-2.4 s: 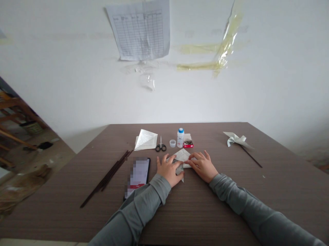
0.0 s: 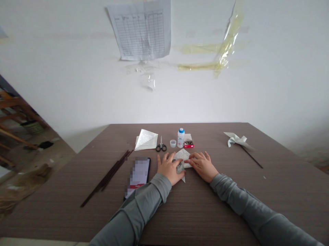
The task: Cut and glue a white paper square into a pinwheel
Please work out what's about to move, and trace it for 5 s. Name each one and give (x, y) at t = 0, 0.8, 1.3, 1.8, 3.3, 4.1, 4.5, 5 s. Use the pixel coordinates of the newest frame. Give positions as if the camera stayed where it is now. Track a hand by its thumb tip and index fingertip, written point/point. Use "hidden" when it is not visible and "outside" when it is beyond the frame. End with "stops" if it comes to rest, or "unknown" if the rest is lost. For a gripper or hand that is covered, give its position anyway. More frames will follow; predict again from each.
glue bottle with blue top: (181, 138) (181, 138) (181, 138) (181, 138) (182, 136) (204, 142) (201, 146) (193, 153)
left hand: (182, 172)/(183, 160) (175, 168)/(182, 160) (173, 166)/(180, 158) (173, 167)/(179, 160) (175, 167)/(182, 161) (179, 169)/(185, 165) (182, 171)/(186, 167) (181, 172)/(185, 167)
right hand: (187, 160)/(183, 165) (195, 158)/(187, 155) (195, 163)/(187, 161) (194, 162)/(188, 158) (186, 144)/(177, 137) (207, 147)/(200, 136) (195, 147)/(198, 150) (188, 155)/(191, 156)

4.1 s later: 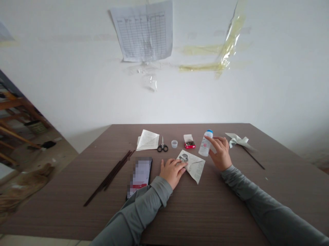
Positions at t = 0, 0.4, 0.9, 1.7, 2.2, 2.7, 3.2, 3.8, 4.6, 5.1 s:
glue bottle with blue top: (206, 143) (203, 147) (195, 154) (195, 154) (196, 153) (195, 154) (200, 147) (201, 144) stops
right hand: (209, 148)/(202, 137) (197, 148)/(200, 150) (190, 156)/(193, 157) (191, 155)/(194, 157) (191, 154)/(195, 157) (190, 155)/(194, 158) (194, 150)/(195, 143) (204, 148)/(198, 141) (202, 149)/(198, 148) (200, 148)/(204, 151)

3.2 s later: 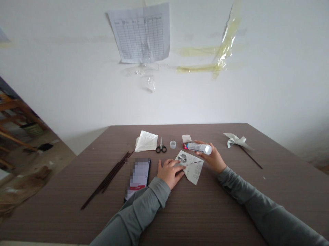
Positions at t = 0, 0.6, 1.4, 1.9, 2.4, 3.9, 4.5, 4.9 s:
glue bottle with blue top: (198, 148) (199, 145) (200, 145) (199, 145) (199, 145) (183, 136) (180, 139) (181, 139)
left hand: (181, 173)/(186, 170) (181, 174)/(186, 170) (182, 172)/(185, 171) (181, 174)/(184, 170) (181, 174)/(183, 171) (178, 170)/(179, 170) stops
right hand: (192, 151)/(193, 144) (203, 149)/(196, 141) (201, 149)/(196, 148) (198, 149)/(203, 152) (197, 146)/(204, 145) (179, 137)/(184, 138) (178, 141)/(180, 140) (182, 140)/(183, 137)

